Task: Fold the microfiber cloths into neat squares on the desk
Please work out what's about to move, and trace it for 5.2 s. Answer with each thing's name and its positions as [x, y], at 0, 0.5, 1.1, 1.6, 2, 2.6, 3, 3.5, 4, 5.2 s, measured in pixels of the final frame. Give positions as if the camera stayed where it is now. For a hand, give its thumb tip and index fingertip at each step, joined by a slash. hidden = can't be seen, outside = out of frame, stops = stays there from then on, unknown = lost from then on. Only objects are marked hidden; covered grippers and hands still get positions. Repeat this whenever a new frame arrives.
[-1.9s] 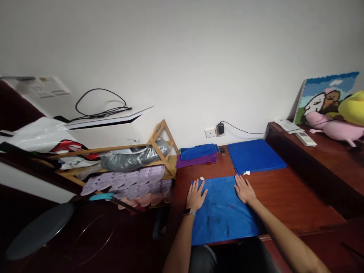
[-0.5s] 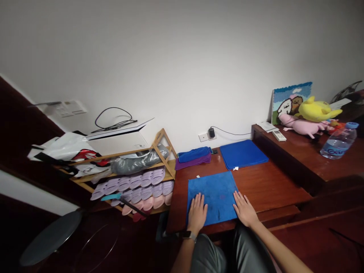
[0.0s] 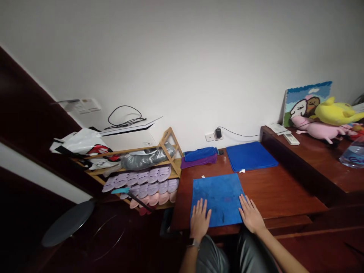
left hand: [210, 211]/[208, 199] [200, 213]/[197, 201] [222, 184]/[220, 176] [228, 182]/[226, 174] [201, 186]/[199, 179] [200, 185]/[199, 177] [230, 183]/[228, 175] [200, 190]/[198, 182] [203, 189]/[201, 181] [201, 201]/[199, 192]
right hand: [238, 208]/[238, 196] [239, 208]/[240, 197] [231, 181]/[232, 174] [231, 180]/[233, 174] [231, 181]/[233, 174] [230, 182]/[231, 176] [231, 184]/[230, 177] [230, 184]/[231, 177] [231, 192]/[232, 183] [234, 200]/[235, 191]

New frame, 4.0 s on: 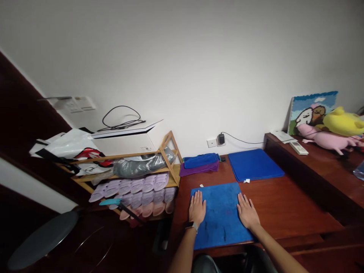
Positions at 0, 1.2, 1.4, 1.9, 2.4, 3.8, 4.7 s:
left hand: [206, 200]/[204, 192] [204, 215]/[201, 204] [213, 214]/[211, 202] [222, 220]/[220, 207] [202, 222]/[200, 210] [202, 227]/[198, 214] [205, 222]/[203, 208]
right hand: [237, 204]/[238, 195] [241, 215]/[241, 204] [241, 215]/[241, 203] [242, 215]/[241, 203] [243, 222]/[244, 209] [244, 224]/[244, 211] [233, 192]/[234, 183]

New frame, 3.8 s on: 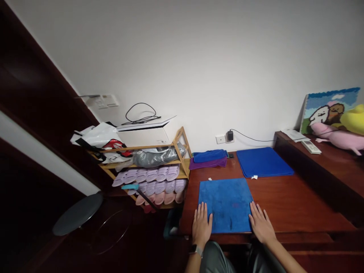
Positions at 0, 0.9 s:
right hand: [249, 215]/[250, 204] [240, 186]/[241, 178]

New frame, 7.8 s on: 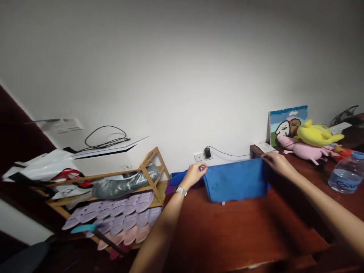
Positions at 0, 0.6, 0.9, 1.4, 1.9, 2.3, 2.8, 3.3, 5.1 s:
stained light blue microfiber cloth: [235, 180] [240, 177] [242, 179] stops
long royal blue microfiber cloth: [179, 178] [179, 178] [179, 178] [179, 178] [182, 179] [178, 171] [204, 244] [204, 244] [211, 268]
left hand: [207, 168]/[208, 168] [225, 192]/[228, 193] [227, 199]/[231, 198] [174, 223]/[177, 215] [174, 226]/[177, 217] [172, 226]/[176, 217] [194, 265]/[196, 261] outside/[218, 272] outside
right hand: [263, 157]/[260, 158] [267, 182]/[264, 182] [268, 191]/[265, 188] [235, 202]/[234, 201] [195, 174]/[196, 172] [189, 177]/[189, 173] outside [231, 270]/[227, 255] outside/[363, 236]

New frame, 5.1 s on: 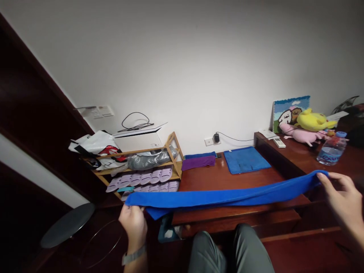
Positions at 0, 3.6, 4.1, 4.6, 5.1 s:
long royal blue microfiber cloth: [225, 198] [212, 195] [224, 196] [213, 196] [213, 201]
right hand: [317, 173]/[321, 174] [267, 199]/[267, 194] [270, 210]/[272, 214] [262, 198]/[256, 192] [241, 201]/[247, 189]

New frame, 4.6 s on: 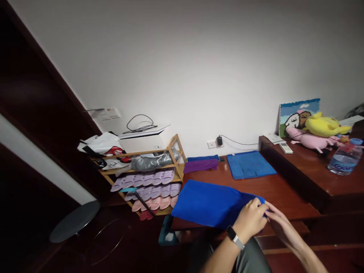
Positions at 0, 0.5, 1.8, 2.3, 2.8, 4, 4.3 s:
long royal blue microfiber cloth: [213, 203] [213, 209] [236, 219] [225, 232] [234, 202] [230, 204] [230, 204]
left hand: [265, 218]/[270, 213] [268, 187]/[268, 182] [177, 180]/[178, 183] [151, 195]/[150, 198] [168, 172]/[166, 176] [179, 220]/[181, 220] [175, 224]/[180, 222]
right hand: [266, 209]/[259, 202] [242, 211]/[249, 198] [277, 229]/[284, 231] unknown

